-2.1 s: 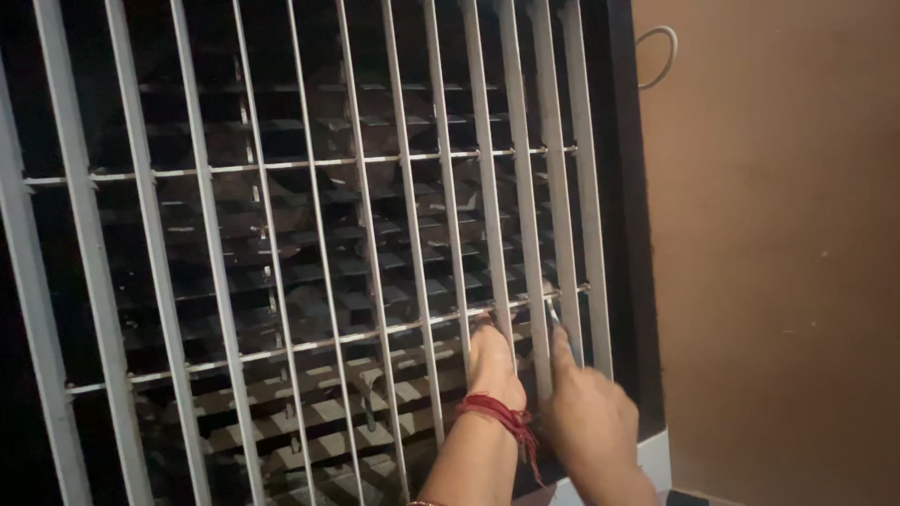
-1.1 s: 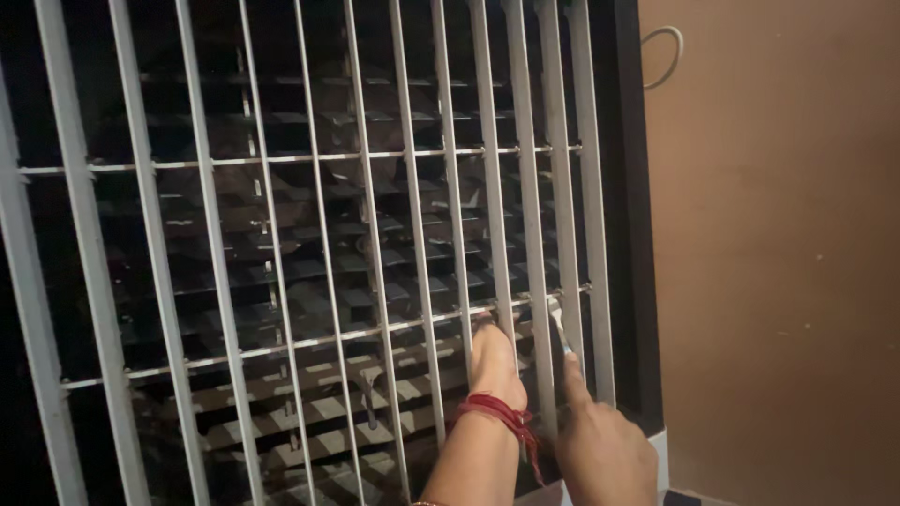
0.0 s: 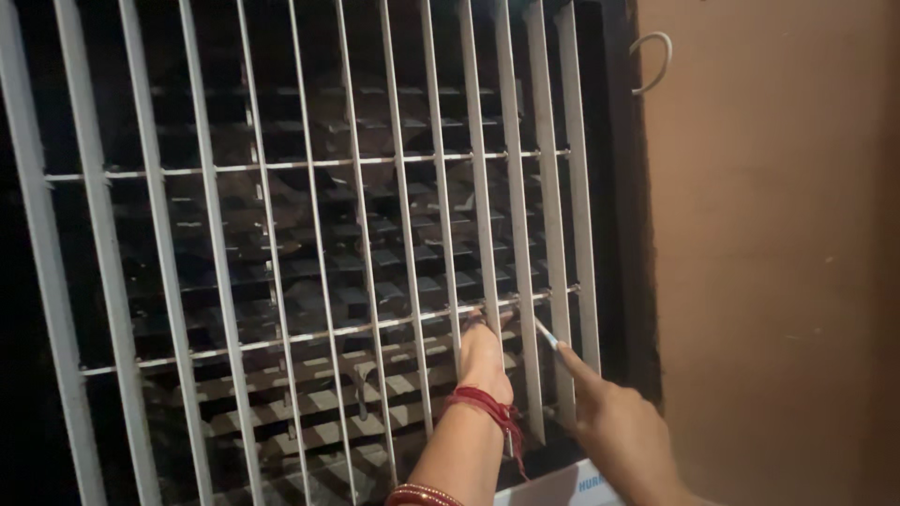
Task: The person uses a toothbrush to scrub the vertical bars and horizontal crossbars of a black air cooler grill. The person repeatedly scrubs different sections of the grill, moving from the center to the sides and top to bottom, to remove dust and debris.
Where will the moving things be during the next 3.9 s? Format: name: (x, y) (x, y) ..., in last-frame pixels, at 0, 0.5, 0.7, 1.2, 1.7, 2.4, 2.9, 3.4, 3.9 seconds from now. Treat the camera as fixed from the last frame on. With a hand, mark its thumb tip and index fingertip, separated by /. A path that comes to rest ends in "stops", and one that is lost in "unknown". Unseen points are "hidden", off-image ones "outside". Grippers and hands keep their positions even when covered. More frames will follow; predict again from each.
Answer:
blue and white toothbrush: (554, 343) (553, 371) (615, 410) (656, 469) (696, 480) (682, 431) (629, 433) (611, 380) (584, 350)
left hand: (473, 311)/(494, 314) (471, 316)/(493, 316) (490, 319)/(496, 335) (611, 404)/(571, 365) (586, 426)/(593, 429) (593, 477)/(590, 486) (594, 433)/(589, 418) (534, 358)/(493, 339) (480, 290)/(483, 324)
right hand: (580, 393)/(569, 348) (575, 395)/(556, 371) (645, 427)/(613, 404) (686, 485)/(663, 489) (730, 488)/outside (729, 458)/(723, 460) (660, 448)/(649, 448) (644, 396)/(631, 396) (610, 359)/(612, 366)

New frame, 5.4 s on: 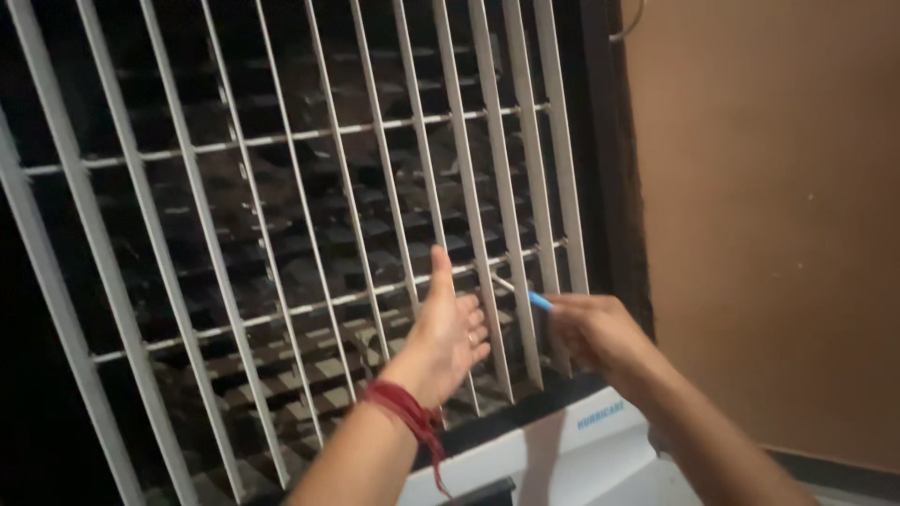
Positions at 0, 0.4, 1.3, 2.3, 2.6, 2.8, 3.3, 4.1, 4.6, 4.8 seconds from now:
blue and white toothbrush: (540, 302) (548, 300) (518, 321) (534, 321) (522, 298) (521, 271) (517, 251) (542, 322) (537, 277) (518, 285)
left hand: (432, 254)/(481, 307) (438, 252)/(460, 289) (451, 266)/(467, 291) (448, 274)/(461, 285) (443, 264)/(461, 286) (435, 242)/(456, 258) (452, 239)/(481, 252) (453, 308)/(471, 303) (459, 293)/(491, 289) (462, 295)/(493, 294)
right hand: (559, 307)/(541, 308) (565, 313)/(545, 306) (538, 355)/(522, 322) (558, 355)/(541, 324) (542, 328)/(530, 300) (544, 310)/(530, 278) (535, 284)/(523, 253) (566, 359)/(549, 324) (554, 313)/(543, 273) (538, 324)/(527, 284)

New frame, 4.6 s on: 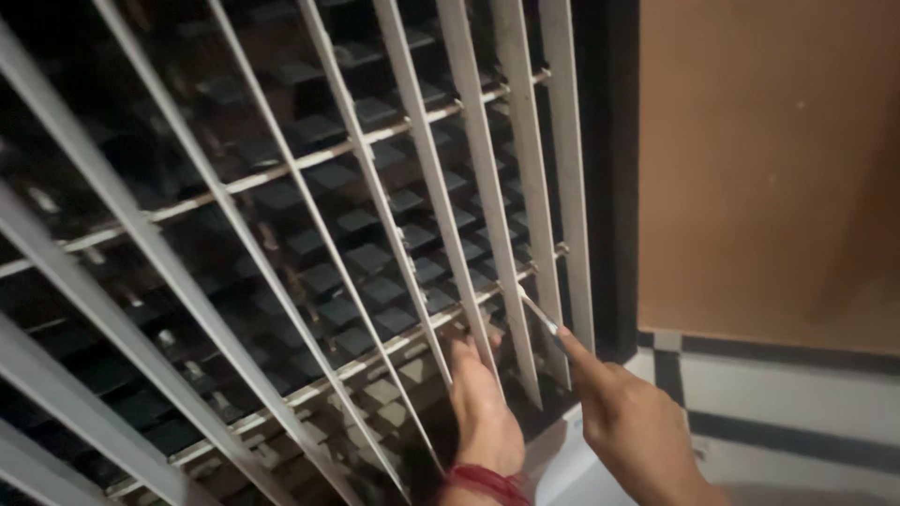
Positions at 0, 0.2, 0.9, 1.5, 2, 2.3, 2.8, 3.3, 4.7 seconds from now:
blue and white toothbrush: (555, 330) (531, 340) (550, 351) (553, 368) (578, 385) (570, 394) (566, 391) (576, 398) (568, 381)
left hand: (451, 339)/(490, 328) (455, 341)/(494, 336) (450, 336)/(496, 345) (448, 335)/(493, 318) (439, 351)/(496, 322) (438, 345)/(493, 322) (436, 351)/(488, 324) (435, 353)/(499, 326) (427, 358)/(478, 325)
right hand: (581, 386)/(565, 327) (561, 398)/(542, 339) (574, 409)/(552, 347) (585, 410)/(561, 360) (606, 411)/(569, 365) (610, 428)/(565, 376) (601, 419)/(562, 372) (611, 427)/(569, 379) (601, 439)/(576, 380)

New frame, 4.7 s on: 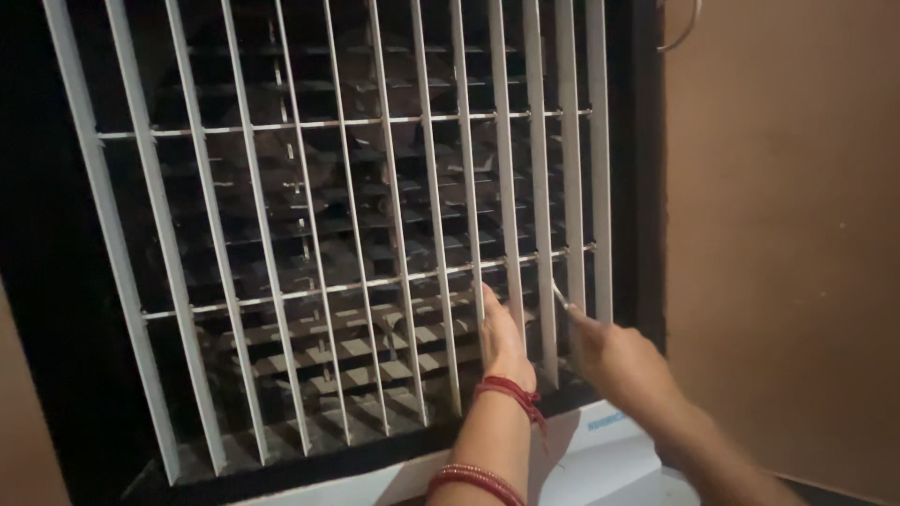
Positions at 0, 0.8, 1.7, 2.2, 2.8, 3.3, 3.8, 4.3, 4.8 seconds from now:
blue and white toothbrush: (567, 305) (535, 328) (519, 315) (518, 306) (521, 329) (536, 318) (513, 300) (510, 299) (510, 307)
left hand: (479, 284)/(512, 297) (516, 334)/(515, 332) (481, 304)/(489, 298) (473, 317)/(492, 309) (470, 315)/(491, 306) (474, 318)/(502, 302) (478, 321)/(502, 305) (472, 315)/(494, 301) (468, 319)/(490, 303)
right hand: (585, 342)/(573, 310) (558, 383)/(543, 340) (540, 346)/(523, 313) (516, 347)/(523, 319) (531, 362)/(524, 331) (527, 357)/(532, 313) (515, 338)/(513, 305) (518, 342)/(520, 312) (511, 347)/(515, 315)

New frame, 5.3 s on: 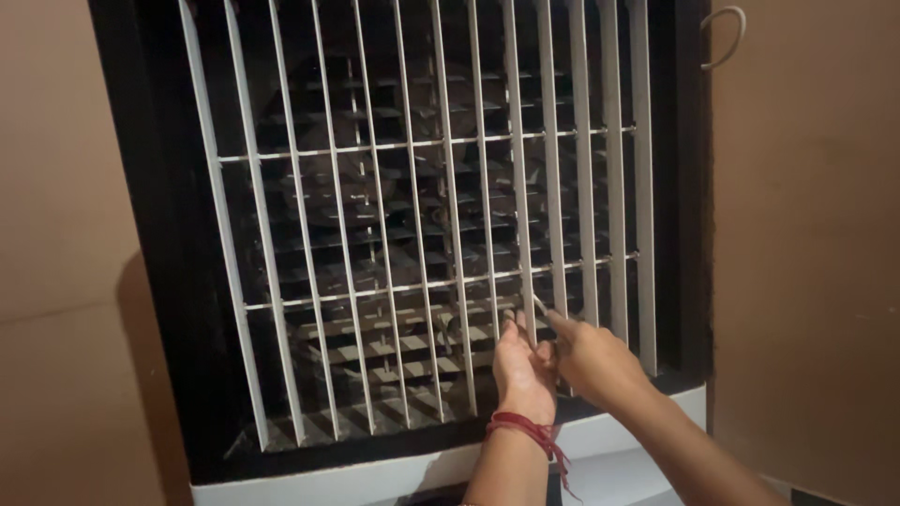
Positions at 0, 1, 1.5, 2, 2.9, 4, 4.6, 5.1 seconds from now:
blue and white toothbrush: (547, 313) (532, 325) (520, 319) (536, 320) (514, 333) (517, 324) (519, 318) (517, 315)
left hand: (506, 323)/(521, 311) (486, 323)/(503, 325) (482, 318)/(505, 315) (483, 321)/(501, 311) (471, 319)/(497, 323) (476, 321)/(505, 318) (473, 325)/(497, 314) (465, 323)/(488, 313)
right hand: (559, 344)/(553, 315) (541, 362)/(537, 323) (533, 368)/(530, 325) (546, 354)/(538, 322) (533, 351)/(514, 329) (532, 361)/(524, 327) (525, 353)/(521, 322) (516, 348)/(526, 331)

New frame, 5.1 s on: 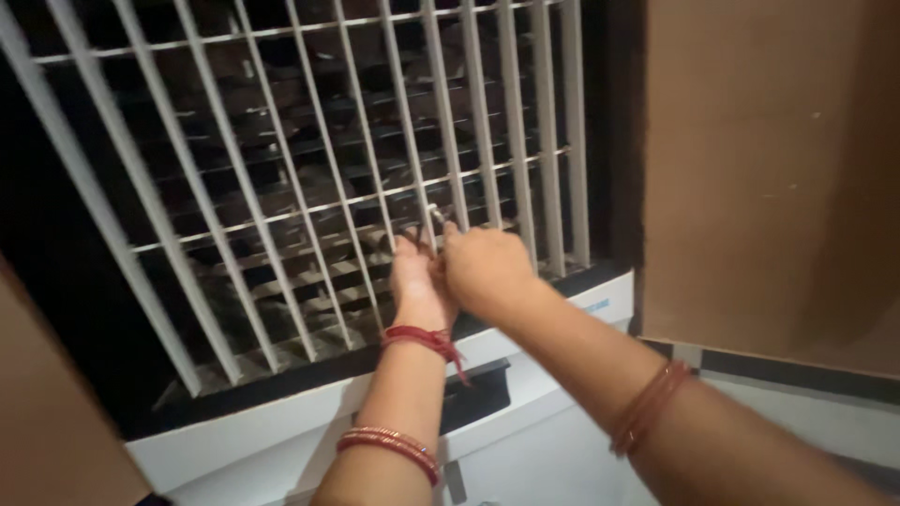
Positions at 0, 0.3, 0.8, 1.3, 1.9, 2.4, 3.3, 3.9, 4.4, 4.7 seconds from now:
blue and white toothbrush: (446, 224) (454, 221) (454, 226) (459, 248) (470, 232) (457, 229) (449, 223) (482, 251) (449, 289) (386, 269)
left hand: (397, 240)/(422, 226) (400, 240)/(432, 225) (396, 241)/(420, 226) (401, 239)/(424, 230) (411, 242)/(445, 225) (410, 242)/(446, 228) (417, 240)/(455, 231) (436, 248)/(449, 253) (437, 265)/(464, 287) (389, 273)/(402, 294)
right hand: (446, 259)/(457, 240) (442, 253)/(452, 255) (445, 264)/(461, 249) (484, 276)/(465, 246) (462, 273)/(467, 257) (451, 267)/(464, 263) (467, 258)/(456, 223) (496, 264)/(477, 243) (473, 320)/(472, 296) (433, 295)/(433, 319)

